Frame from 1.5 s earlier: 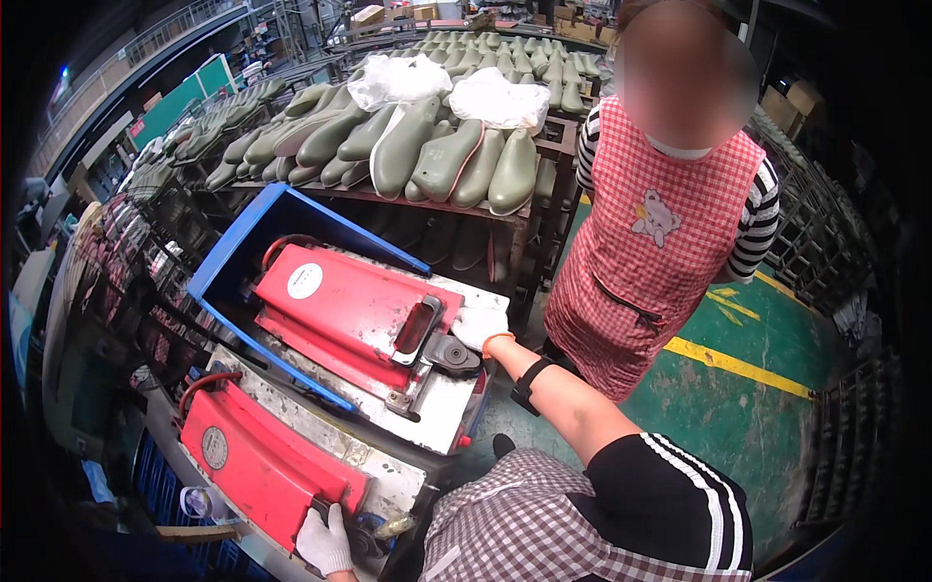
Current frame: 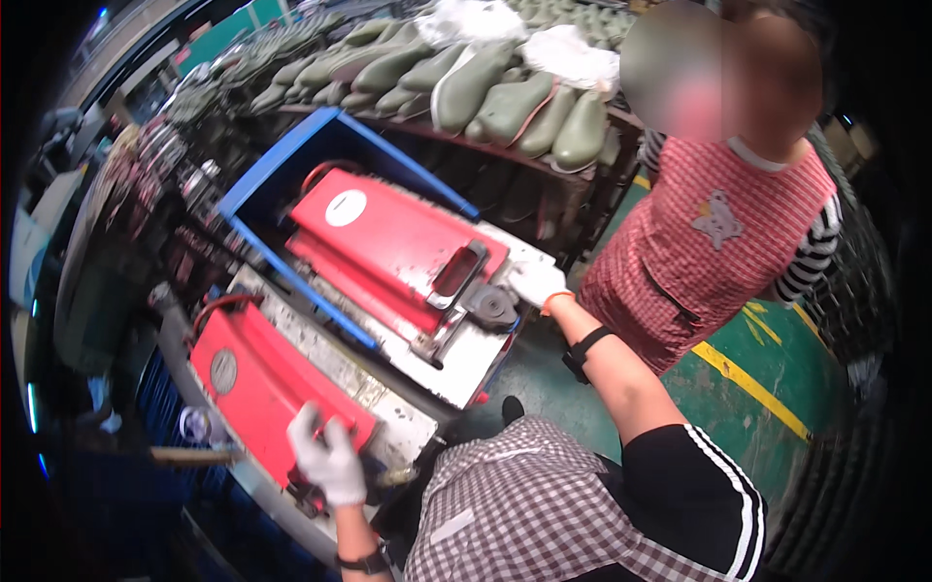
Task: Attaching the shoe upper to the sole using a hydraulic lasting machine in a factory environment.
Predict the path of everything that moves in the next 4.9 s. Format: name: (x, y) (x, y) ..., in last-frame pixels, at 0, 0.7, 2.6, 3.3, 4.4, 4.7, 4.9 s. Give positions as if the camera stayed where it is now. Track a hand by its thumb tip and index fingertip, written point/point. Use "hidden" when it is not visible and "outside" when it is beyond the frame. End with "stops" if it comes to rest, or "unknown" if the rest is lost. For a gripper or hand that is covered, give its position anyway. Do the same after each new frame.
red press lid: (393, 244) (390, 234) (326, 157) stops
black leather shoe on a last: hidden hidden (377, 383) (297, 543) hidden hidden hidden
left hand: (330, 423)/(312, 409) (467, 302)/(463, 276) (373, 414)/(360, 387) (311, 559)/(304, 548) (343, 559)/(323, 567) (364, 552)/(342, 561) (358, 552)/(334, 563)
right hand: (509, 274)/(512, 271) (507, 334)/(498, 324) (427, 360)/(387, 397) (371, 483)/(346, 472) (396, 478)/(387, 462) stops

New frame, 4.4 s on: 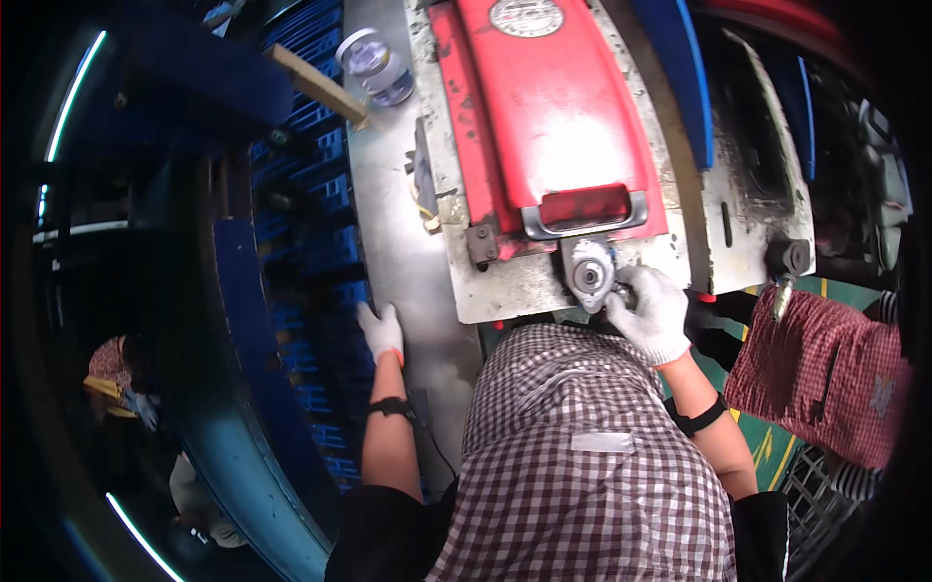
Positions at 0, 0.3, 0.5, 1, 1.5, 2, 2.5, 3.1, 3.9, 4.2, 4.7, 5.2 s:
left hand: (387, 306)/(355, 299) (419, 316)/(385, 308) (411, 311)/(370, 302) (406, 307)/(359, 297) (406, 306)/(361, 297) (419, 308)/(370, 302) stops
right hand: (612, 296)/(624, 275) (603, 296)/(613, 278) (597, 292)/(607, 275) (593, 290)/(604, 276) (595, 290)/(605, 275) (605, 288)/(617, 274) (611, 286)/(622, 272) (609, 285)/(622, 272) (584, 283)/(595, 269) stops

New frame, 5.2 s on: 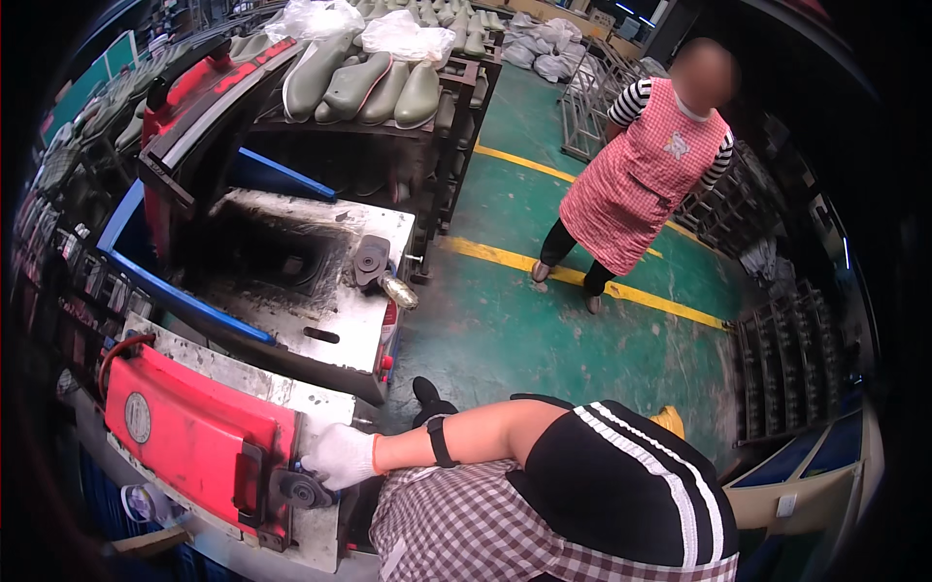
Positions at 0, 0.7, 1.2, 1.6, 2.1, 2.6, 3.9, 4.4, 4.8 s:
right hand: (329, 480)/(322, 467) (328, 481)/(322, 467) (329, 480)/(320, 466) (332, 480)/(323, 465) (333, 474)/(330, 461) (336, 464)/(332, 450) (337, 445)/(329, 434) stops

